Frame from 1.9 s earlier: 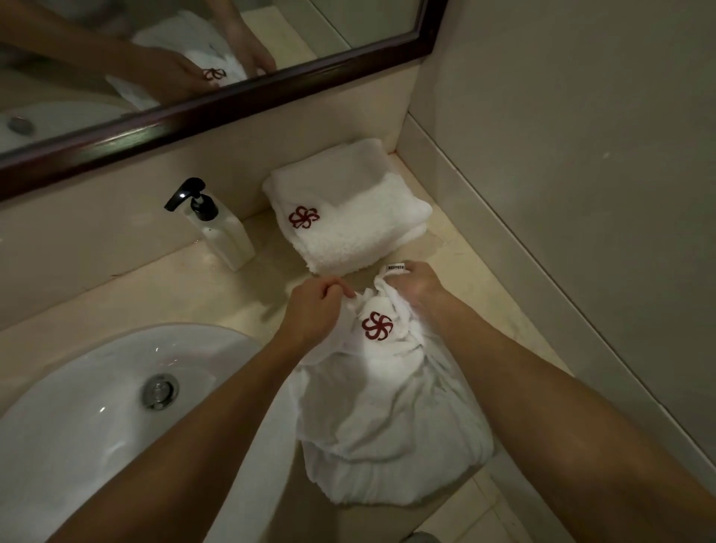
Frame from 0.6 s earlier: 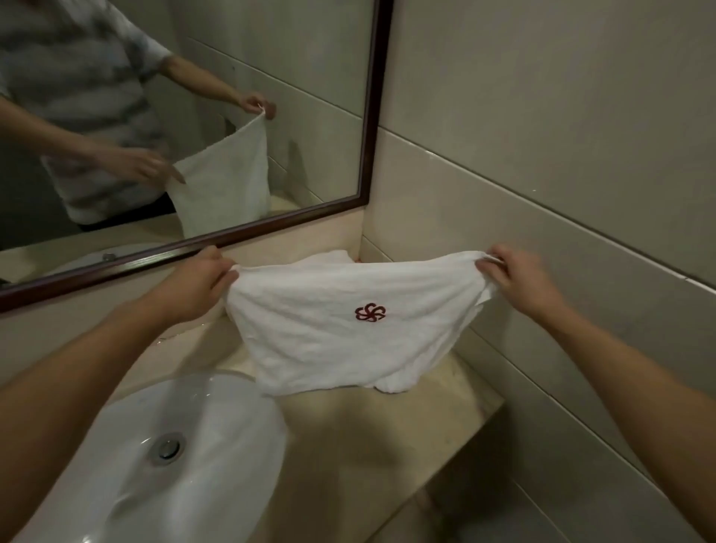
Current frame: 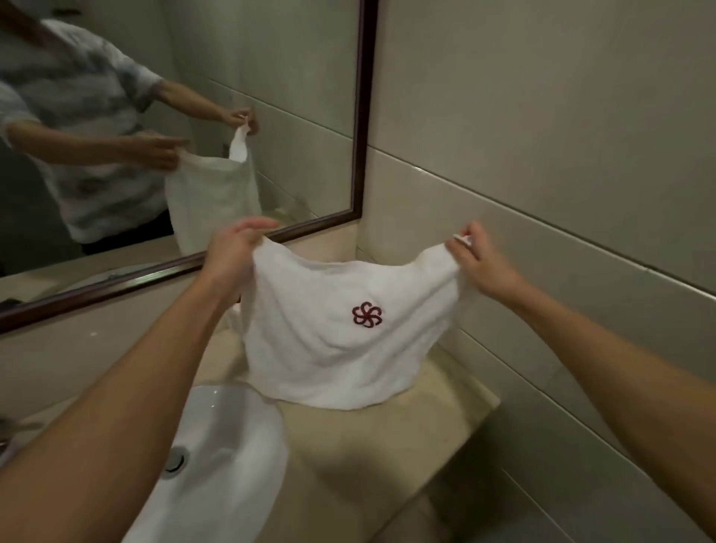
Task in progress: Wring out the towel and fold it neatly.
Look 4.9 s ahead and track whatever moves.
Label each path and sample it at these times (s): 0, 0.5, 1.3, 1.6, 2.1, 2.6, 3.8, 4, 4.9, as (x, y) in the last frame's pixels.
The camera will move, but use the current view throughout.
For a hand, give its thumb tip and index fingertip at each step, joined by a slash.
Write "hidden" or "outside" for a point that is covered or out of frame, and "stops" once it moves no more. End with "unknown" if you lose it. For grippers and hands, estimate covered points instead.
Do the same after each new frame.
white towel with red flower logo: (349, 327) (383, 353) (380, 343) (377, 350) (378, 340) (380, 337) (370, 333) (367, 337) (352, 348)
left hand: (261, 238)/(283, 228) (405, 251)/(401, 263) (377, 238)/(380, 249) (375, 252)/(385, 244) (395, 255)/(389, 261) (398, 254)/(392, 259) (267, 287)/(255, 291) (266, 283)/(264, 283) (288, 293)/(279, 317)
right hand: (447, 241)/(458, 244) (414, 248)/(421, 258) (401, 252)/(402, 259) (392, 263)/(396, 265) (410, 253)/(416, 254) (399, 253)/(394, 254) (493, 259)/(479, 260) (503, 277)/(487, 272) (470, 274)/(481, 281)

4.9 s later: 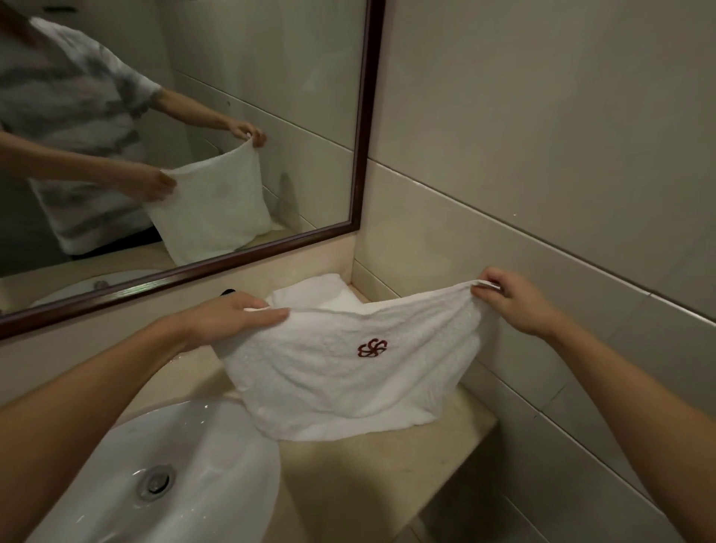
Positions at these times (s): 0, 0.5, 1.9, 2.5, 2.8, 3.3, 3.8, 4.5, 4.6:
white towel with red flower logo: (352, 367) (367, 289) (353, 298) (382, 333) (384, 321) (387, 344) (376, 345) (367, 304) (373, 309)
left hand: (289, 310)/(278, 334) (280, 221)/(273, 235) (240, 218)/(254, 220) (383, 267)/(407, 206) (396, 270)/(416, 190) (356, 288)/(363, 286) (313, 263)/(316, 277) (307, 239)/(320, 243) (310, 237)/(325, 242)
right hand: (472, 292)/(483, 300) (490, 225)/(496, 237) (459, 219)/(459, 235) (398, 252)/(391, 258) (400, 254)/(403, 264) (385, 264)/(392, 274) (418, 292)/(416, 296) (438, 242)/(419, 240) (438, 241)/(426, 240)

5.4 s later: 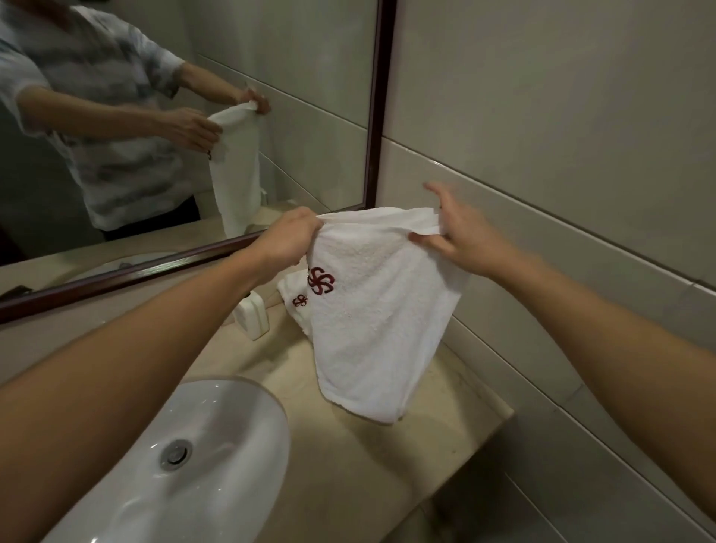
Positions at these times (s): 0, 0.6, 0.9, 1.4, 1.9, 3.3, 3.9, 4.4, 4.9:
white towel with red flower logo: (375, 308) (370, 405) (373, 435) (370, 441) (370, 443) (335, 302) (345, 287) stops
left hand: (316, 220)/(324, 234) (319, 375)/(318, 388) (314, 383)/(320, 396) (323, 386)/(332, 380) (334, 380)/(321, 386) (308, 285)/(276, 280) (180, 384)/(180, 386) outside outside
right hand: (410, 233)/(423, 203) (406, 384)/(417, 396) (390, 387)/(394, 387) (381, 389)/(394, 377) (381, 385)/(405, 388) (337, 265)/(358, 250) (208, 373)/(201, 371) outside outside

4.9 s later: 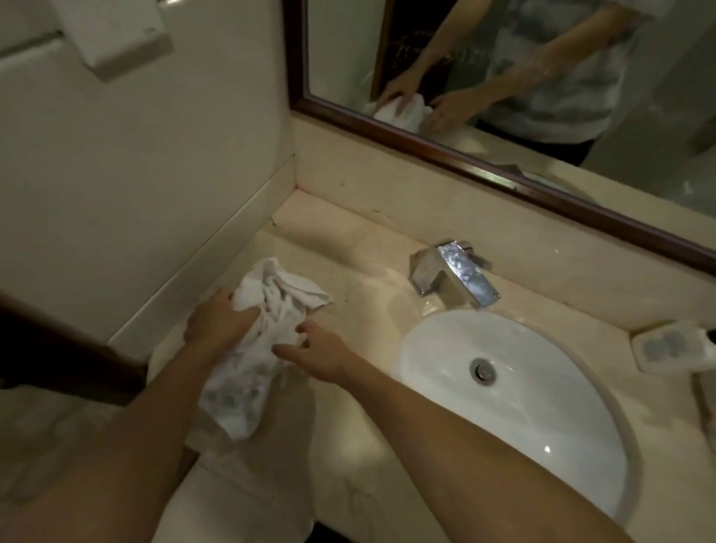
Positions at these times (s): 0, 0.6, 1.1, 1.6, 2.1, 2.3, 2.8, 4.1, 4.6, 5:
white towel with red flower logo: (257, 341) (378, 355) (587, 423) (564, 424) (582, 407) (582, 401) (580, 399) (486, 420) (496, 429) (496, 405)
left hand: (260, 306)/(234, 295) (520, 329)/(502, 308) outside/(688, 419) (696, 362)/(707, 381) (701, 323)/(709, 345) (699, 314)/(713, 336) (705, 316)/(710, 334) (506, 375)/(516, 401) (490, 394)/(488, 387) (556, 412)/(559, 414)
right hand: (273, 346)/(294, 328) (497, 338)/(473, 332) outside/(690, 384) (658, 405)/(661, 416) outside outside outside (536, 435)/(490, 432) (591, 444)/(556, 430) (527, 409)/(503, 416)

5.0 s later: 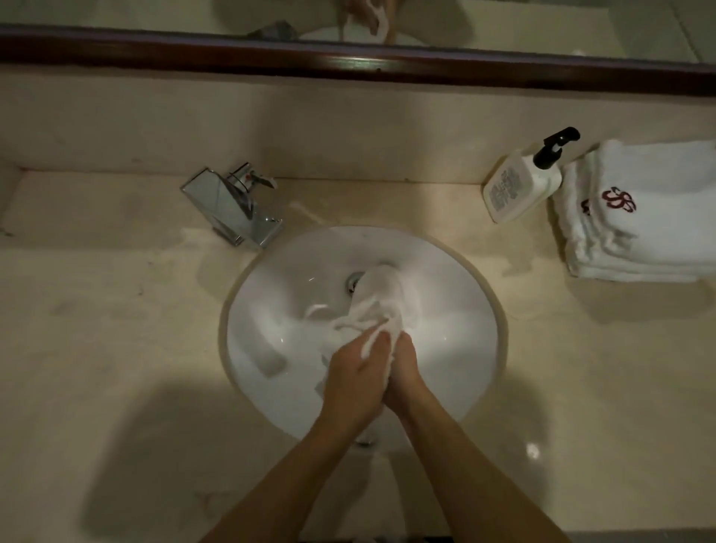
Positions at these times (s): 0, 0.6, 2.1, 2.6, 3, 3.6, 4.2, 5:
white towel with red flower logo: (375, 319) (374, 367) (370, 329) (349, 336) (383, 333) (376, 335) (371, 366) (354, 334)
left hand: (380, 328)/(391, 325) (353, 333)/(365, 354) (358, 288)/(372, 307) (340, 293)/(348, 305) (367, 280)/(380, 298) (371, 281)/(388, 296) (318, 344)/(341, 353) (346, 295)/(364, 308)
right hand: (379, 323)/(359, 340) (389, 348)/(371, 360) (371, 296)/(360, 312) (345, 279)/(333, 296) (380, 274)/(367, 287) (385, 273)/(364, 294) (425, 347)/(397, 333) (367, 290)/(350, 300)

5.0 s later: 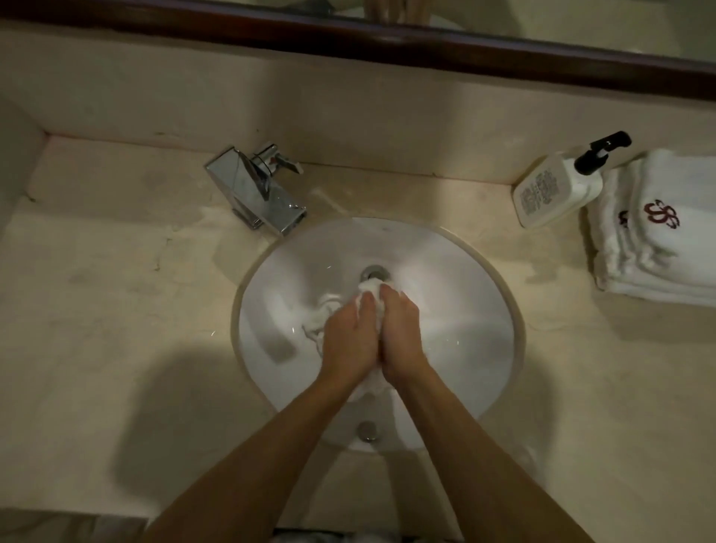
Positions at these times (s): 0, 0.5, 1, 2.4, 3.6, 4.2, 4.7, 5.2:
white towel with red flower logo: (369, 330) (369, 330) (365, 333) (384, 351) (344, 327) (342, 321) (371, 334) (369, 332)
left hand: (365, 290)/(381, 305) (365, 270)/(378, 295) (359, 266)/(373, 295) (335, 308)/(360, 318) (361, 297)/(363, 310) (344, 281)/(351, 291) (378, 280)/(388, 305) (335, 279)/(341, 293)
right hand: (386, 286)/(367, 295) (380, 273)/(363, 280) (371, 283)/(355, 289) (454, 307)/(420, 300) (358, 271)/(345, 293) (355, 269)/(346, 296) (396, 268)/(387, 283) (438, 289)/(409, 300)

